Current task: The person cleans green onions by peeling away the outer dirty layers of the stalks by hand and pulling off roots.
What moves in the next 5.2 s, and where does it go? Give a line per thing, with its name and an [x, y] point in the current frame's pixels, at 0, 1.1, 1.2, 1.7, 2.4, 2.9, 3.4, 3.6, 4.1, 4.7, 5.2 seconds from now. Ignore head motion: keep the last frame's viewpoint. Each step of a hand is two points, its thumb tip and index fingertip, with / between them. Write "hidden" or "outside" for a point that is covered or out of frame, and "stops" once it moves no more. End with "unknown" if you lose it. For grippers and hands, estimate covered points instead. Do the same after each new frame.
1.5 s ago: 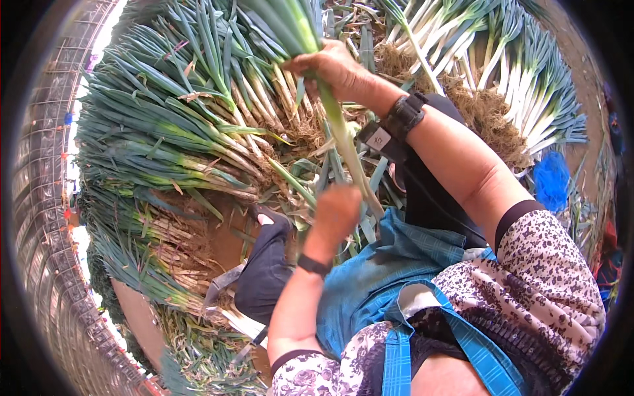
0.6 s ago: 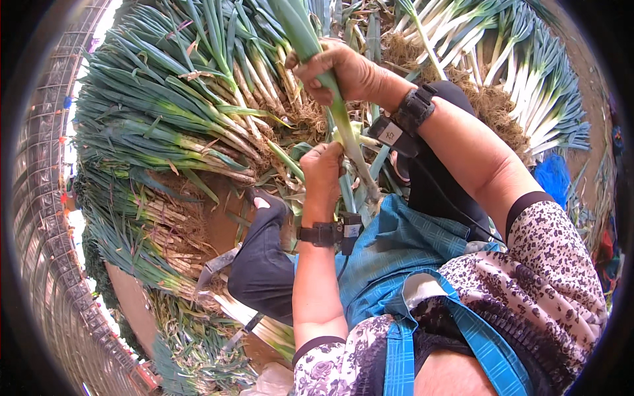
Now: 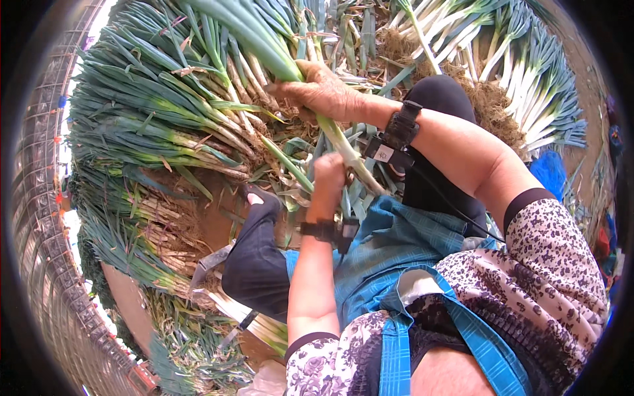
long green onion: [309, 99] [349, 56] [351, 56] [377, 46] [400, 38] [374, 42] [384, 27] [298, 51] [186, 256] [211, 307] [204, 313]
left hand: [347, 157]/[354, 165] [349, 166]/[343, 158] [352, 167]/[345, 160] [304, 184]/[306, 181] [316, 246]/[310, 254] [284, 158]/[308, 165] [312, 214]/[288, 211] [303, 140]/[256, 123] [160, 252]/[176, 253] [183, 311]/[200, 316] [175, 317]/[197, 321]
right hand: [274, 91]/[281, 88] [316, 5]/[328, 24] [323, 5]/[334, 22] outside/[364, 7] [403, 24]/[405, 8] [387, 6]/[378, 20] outside [270, 10]/[284, 9] [331, 170]/[314, 142] [319, 194]/[320, 186] [340, 209]/[328, 191]

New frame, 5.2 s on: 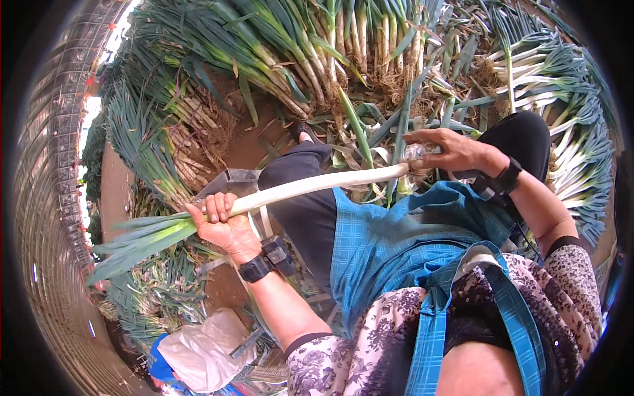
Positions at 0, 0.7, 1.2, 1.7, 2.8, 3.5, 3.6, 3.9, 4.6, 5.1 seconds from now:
long green onion: [226, 210] [244, 214] [258, 214] [238, 236] [250, 251] [243, 250] [237, 250] [232, 247] [243, 240] [256, 232]
left hand: [183, 204]/[206, 220] [219, 209]/[231, 206] [228, 206]/[241, 209] [202, 238]/[222, 242] [197, 260]/[216, 257] [192, 255]/[216, 260] [195, 252]/[216, 254] [201, 254]/[207, 244] [205, 247]/[216, 245] [228, 233]/[238, 233]
right hand: [417, 169]/[407, 151] [312, 195]/[307, 181] [326, 196]/[324, 187] [460, 96]/[464, 91] [393, 161]/[394, 154] [388, 157]/[396, 158] [396, 150]/[409, 152] [389, 146]/[394, 137] [416, 126]/[415, 117] [331, 207]/[332, 199]

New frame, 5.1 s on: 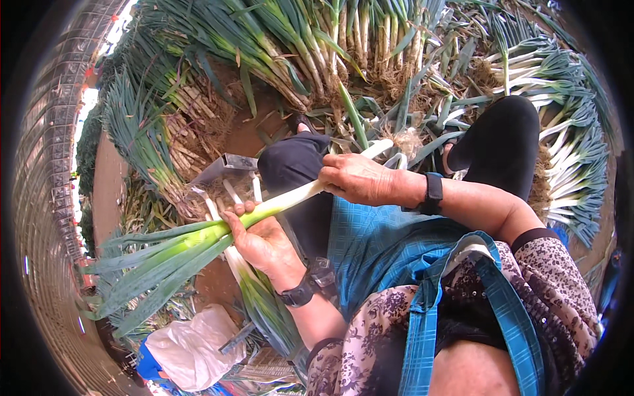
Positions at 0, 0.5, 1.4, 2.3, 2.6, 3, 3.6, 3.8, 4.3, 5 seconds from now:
long green onion: [253, 216] [227, 237] [251, 251] [251, 251] [251, 251] [251, 251] [251, 251] [251, 251] [251, 251] hidden
green onion with a bent leaf: hidden hidden [428, 36] [421, 29] [422, 67] [430, 100] [411, 101] [418, 88] [440, 89] [433, 57]
left hand: [224, 212]/[234, 213] [189, 243]/[197, 242] [212, 275]/[219, 265] [365, 106]/[365, 111] [411, 79]/[411, 88] [418, 95]/[423, 99] [406, 74]/[411, 77] [413, 65]/[420, 68] [428, 86]/[433, 73] [424, 106]/[424, 97]
right hand: [331, 190]/[332, 183] [386, 146]/[379, 142] [404, 129]/[407, 135] [413, 82]/[409, 82] [410, 176]/[412, 185] [425, 93]/[439, 104] [435, 123]/[442, 129] [425, 79]/[424, 89] [441, 64]/[440, 67] [434, 29]/[427, 33]

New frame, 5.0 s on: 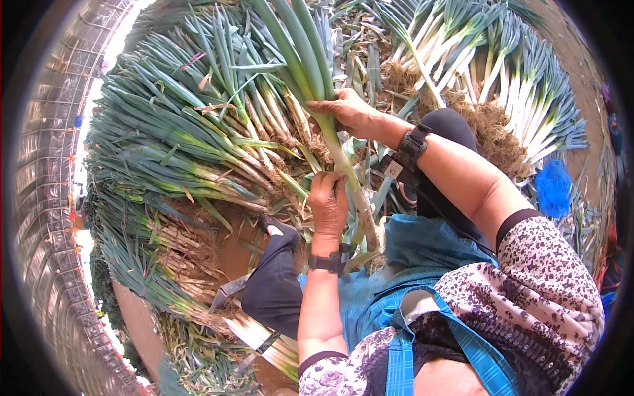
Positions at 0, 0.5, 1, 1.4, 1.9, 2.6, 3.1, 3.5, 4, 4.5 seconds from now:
green onion with a bent leaf: [328, 129] [331, 130] [319, 163] [318, 161] [322, 162] [326, 139] [322, 117] [351, 76] [355, 82] [360, 83]
left hand: [345, 181]/[340, 173] [349, 182]/[327, 174] [329, 180]/[324, 172] [323, 180]/[320, 179] [322, 179]/[315, 177] [332, 184]/[332, 178] [348, 173]/[328, 152] [363, 249]/[362, 246] [365, 164]/[358, 157] [353, 179]/[356, 177]
right hand: [311, 103]/[311, 108] [324, 123]/[317, 112] [309, 156]/[305, 146] [303, 155]/[306, 137] [296, 155]/[296, 135] [303, 126]/[307, 108] [305, 103]/[311, 85] [336, 44]/[343, 38] [346, 38]/[343, 39] [354, 40]/[349, 41]

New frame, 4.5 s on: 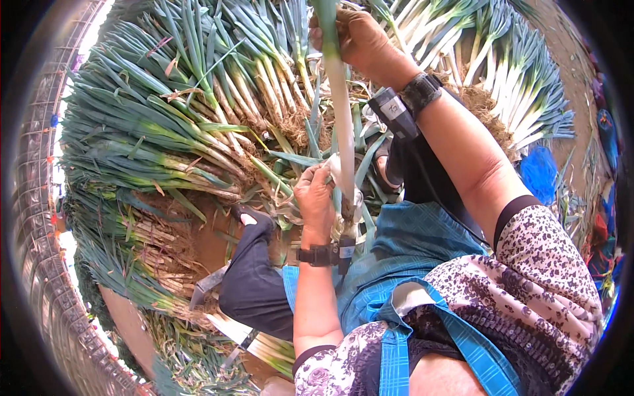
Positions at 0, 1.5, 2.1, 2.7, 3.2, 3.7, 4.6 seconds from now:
green onion with a bent leaf: [333, 59] [371, 52] [351, 35] [516, 51] hidden hidden hidden
thick green onion: [302, 69] [302, 69] [302, 69] [302, 69] [302, 69] [305, 72] [315, 137]
left hand: [326, 166]/[329, 163] [325, 246]/[330, 250] [281, 192]/[281, 185] [290, 216]/[283, 214] [384, 245]/[382, 241] [332, 194]/[333, 196] [301, 114]/[306, 114]
right hand: [327, 12]/[321, 14] [357, 27]/[364, 32] [348, 17]/[348, 24] [528, 30]/[530, 25] [358, 17]/[359, 20] [321, 120]/[325, 120] [336, 192]/[359, 200]

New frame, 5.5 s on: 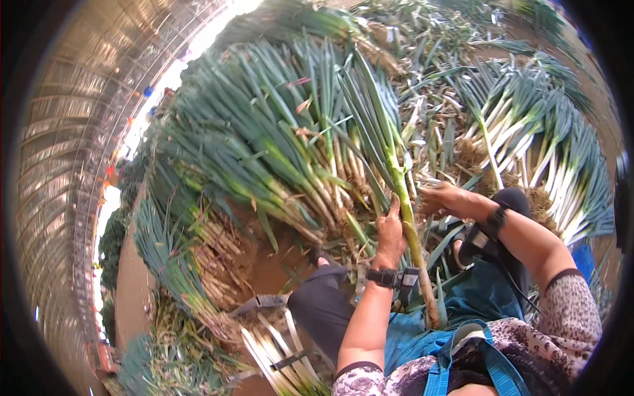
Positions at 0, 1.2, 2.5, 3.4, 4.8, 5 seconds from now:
thick green onion: [401, 190] [395, 201] [395, 200] [403, 199] [401, 172] [399, 171]
left hand: [396, 196]/[406, 201] [395, 209]/[404, 210] [404, 233]/[402, 232] [404, 229]/[405, 232] [409, 255]/[404, 256] [404, 273]/[400, 275]
right hand: [424, 191]/[419, 200] [407, 187]/[406, 187] [392, 199]/[396, 198] [400, 191]/[402, 199] [398, 179]/[401, 148] [399, 175]/[402, 148]

